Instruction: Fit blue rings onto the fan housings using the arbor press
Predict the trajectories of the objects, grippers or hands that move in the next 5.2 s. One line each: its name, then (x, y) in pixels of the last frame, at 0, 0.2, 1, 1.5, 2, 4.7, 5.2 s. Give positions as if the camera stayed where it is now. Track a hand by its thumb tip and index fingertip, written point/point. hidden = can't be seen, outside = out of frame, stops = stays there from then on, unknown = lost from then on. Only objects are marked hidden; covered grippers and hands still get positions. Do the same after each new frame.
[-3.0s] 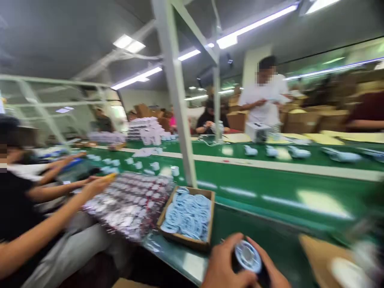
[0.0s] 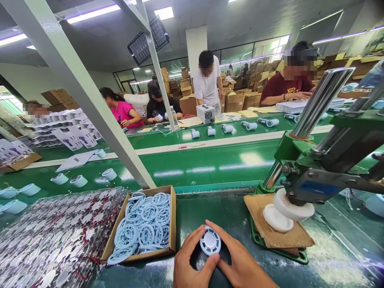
light blue fan housing: (210, 244) (210, 244) (211, 244) (209, 243) (211, 244) (276, 215) (274, 222)
blue spoked ring: (210, 241) (210, 241) (211, 241) (209, 240) (212, 240) (278, 209) (276, 217)
right hand: (216, 257)/(207, 225) (216, 256)/(207, 225) (218, 259)/(207, 227) (214, 245)/(205, 223) (219, 245)/(209, 225) unknown

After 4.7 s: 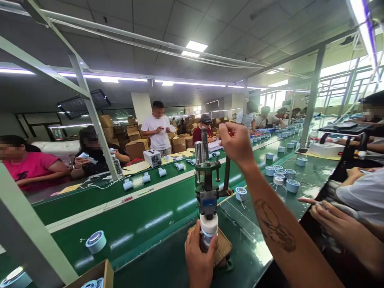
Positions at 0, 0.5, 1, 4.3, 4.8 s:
light blue fan housing: (208, 238) (211, 245) (210, 242) hidden (251, 238)
blue spoked ring: (208, 231) (211, 239) (210, 236) hidden (251, 232)
light blue fan housing: (96, 242) (96, 242) (96, 242) (106, 242) outside
press lever with red knob: (227, 164) (228, 168) (229, 172) hidden (226, 160)

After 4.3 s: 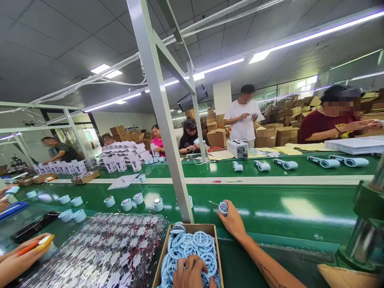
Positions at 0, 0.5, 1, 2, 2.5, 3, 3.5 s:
light blue fan housing: (223, 209) outside outside outside outside outside outside
blue spoked ring: hidden (248, 280) outside outside outside outside outside
right hand: (219, 210)/(222, 203) outside outside outside outside outside/(275, 283) outside/(303, 286)

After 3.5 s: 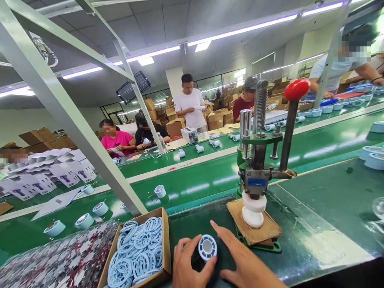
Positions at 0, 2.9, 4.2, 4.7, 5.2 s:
light blue fan housing: (160, 191) (160, 191) (160, 191) (160, 191) (184, 188)
right hand: (229, 272)/(212, 224) (283, 85)/(269, 84) unknown

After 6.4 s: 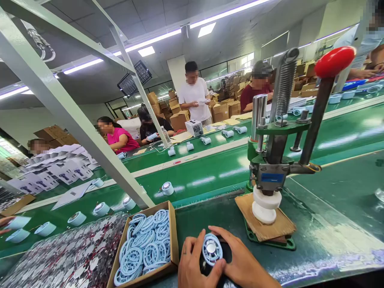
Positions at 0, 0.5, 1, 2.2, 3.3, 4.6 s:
light blue fan housing: (212, 251) (212, 252) (210, 248) (211, 246) (211, 250) (263, 210)
blue spoked ring: (212, 249) (212, 249) (210, 246) (211, 245) (210, 239) (262, 204)
press lever with red knob: (318, 114) (318, 114) (318, 114) (318, 114) (318, 114) (311, 125)
left hand: (216, 257)/(202, 233) (216, 255)/(203, 238) (216, 243)/(203, 247) (215, 254)/(200, 240) (212, 249)/(199, 223) (267, 212)/(255, 187)
right hand: (223, 264)/(209, 231) (221, 259)/(207, 234) (216, 256)/(208, 232) (218, 258)/(208, 228) (310, 170)/(303, 148) (327, 40)/(313, 61)

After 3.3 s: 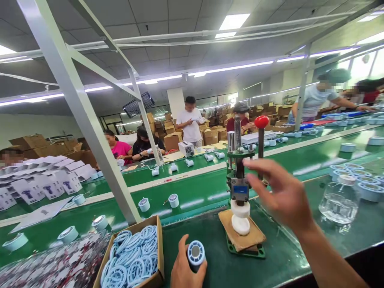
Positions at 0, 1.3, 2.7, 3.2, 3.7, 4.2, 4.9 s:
light blue fan housing: (196, 256) (238, 218) (236, 219) hidden hidden hidden hidden
blue spoked ring: (196, 252) (239, 215) (236, 215) hidden hidden hidden hidden
light blue fan housing: (173, 200) (173, 200) (173, 200) (173, 200) (173, 200) (191, 196) (199, 240)
left hand: (197, 263)/(186, 236) (242, 222)/(234, 200) (241, 225)/(229, 204) unknown
right hand: (249, 176)/(244, 164) (255, 112)/(253, 119) (256, 114)/(253, 115) (258, 115)/(253, 116) unknown

